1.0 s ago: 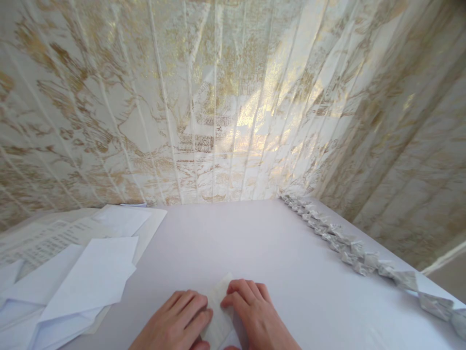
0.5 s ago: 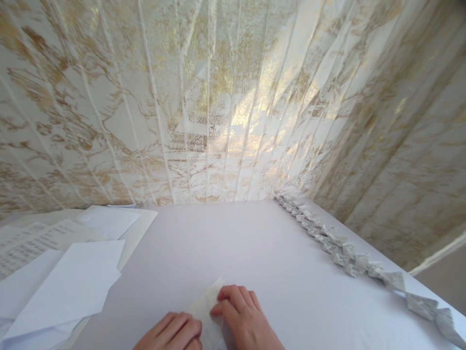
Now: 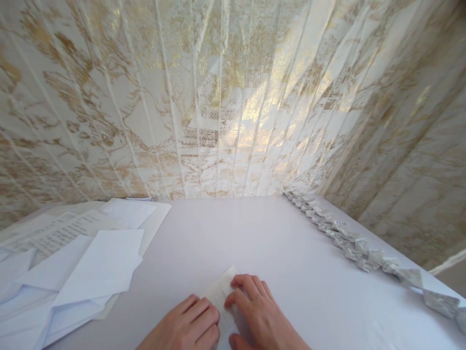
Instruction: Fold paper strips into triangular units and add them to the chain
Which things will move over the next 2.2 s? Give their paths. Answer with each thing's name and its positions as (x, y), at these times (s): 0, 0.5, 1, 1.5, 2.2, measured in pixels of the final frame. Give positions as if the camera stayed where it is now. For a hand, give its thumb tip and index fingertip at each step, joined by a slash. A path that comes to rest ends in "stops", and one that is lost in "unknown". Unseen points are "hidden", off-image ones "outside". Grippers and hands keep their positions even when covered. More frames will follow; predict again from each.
folded printed paper: (221, 304) (222, 306) (223, 296) stops
left hand: (216, 329)/(213, 346) (209, 321)/(213, 335) (210, 317)/(219, 320) (215, 317)/(212, 324) (212, 295)/(215, 308)
right hand: (236, 339)/(225, 310) (242, 335)/(226, 310) (241, 334)/(225, 310) (235, 321)/(227, 317) (238, 311)/(227, 299)

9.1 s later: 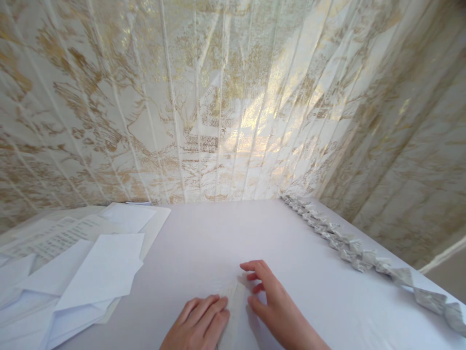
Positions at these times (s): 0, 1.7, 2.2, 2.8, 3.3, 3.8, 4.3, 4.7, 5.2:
folded printed paper: hidden (225, 305) (226, 303) (227, 303) (225, 303) (216, 301) (214, 304) stops
right hand: (258, 304)/(240, 273) (252, 290)/(243, 278) (254, 293)/(244, 282) (247, 296)/(241, 305) (249, 298)/(247, 305) (229, 318)/(221, 315) (224, 306)/(227, 307) (223, 307)/(225, 300) (236, 304)/(230, 292)

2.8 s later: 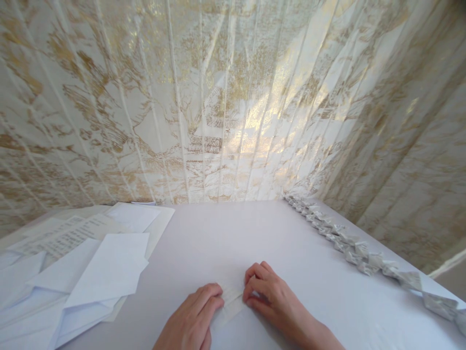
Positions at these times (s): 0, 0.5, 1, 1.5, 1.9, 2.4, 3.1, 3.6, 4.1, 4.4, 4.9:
folded printed paper: (232, 303) (230, 304) (220, 301) (218, 304) (217, 308) (216, 306) (232, 304) (234, 284) (233, 296) (232, 293) (230, 291)
left hand: (198, 321)/(224, 307) (217, 334)/(220, 318) (208, 313)/(212, 320) (207, 307)/(204, 316) (203, 310)/(205, 306) (192, 322)/(205, 307) (215, 317)/(231, 289) (231, 286)/(227, 289) (211, 313)/(222, 310) (215, 308)/(216, 315) (216, 299)/(211, 308)
right hand: (251, 297)/(245, 305) (254, 299)/(251, 306) (233, 319)/(225, 315) (227, 306)/(231, 307) (227, 307)/(229, 300) (240, 305)/(234, 293) (257, 305)/(242, 287) (241, 293)/(240, 292) (259, 311)/(237, 298) (250, 300)/(247, 304) (245, 292)/(247, 299)

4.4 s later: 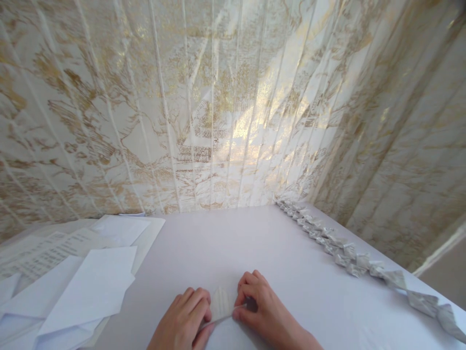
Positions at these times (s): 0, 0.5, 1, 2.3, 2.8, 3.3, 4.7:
left hand: (205, 323)/(206, 330) (206, 313)/(200, 323) (208, 309)/(200, 320) (206, 310)/(209, 314) (191, 339)/(210, 322) (192, 327)/(204, 321) (204, 309)/(209, 321)
right hand: (241, 312)/(237, 316) (236, 304)/(238, 311) (239, 303)/(238, 309) (215, 319)/(205, 324) (241, 301)/(232, 322) (257, 292)/(240, 307) (227, 316)/(220, 313)

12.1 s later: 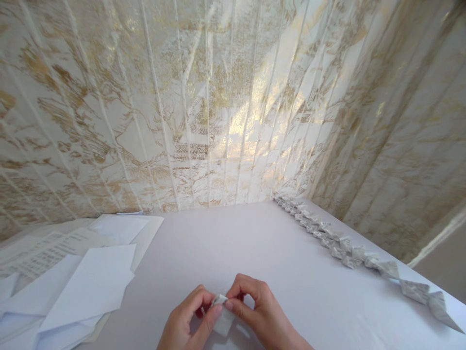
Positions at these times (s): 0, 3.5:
folded printed paper: (220, 301) (214, 309)
right hand: (223, 300)/(229, 313) (224, 332)/(215, 316)

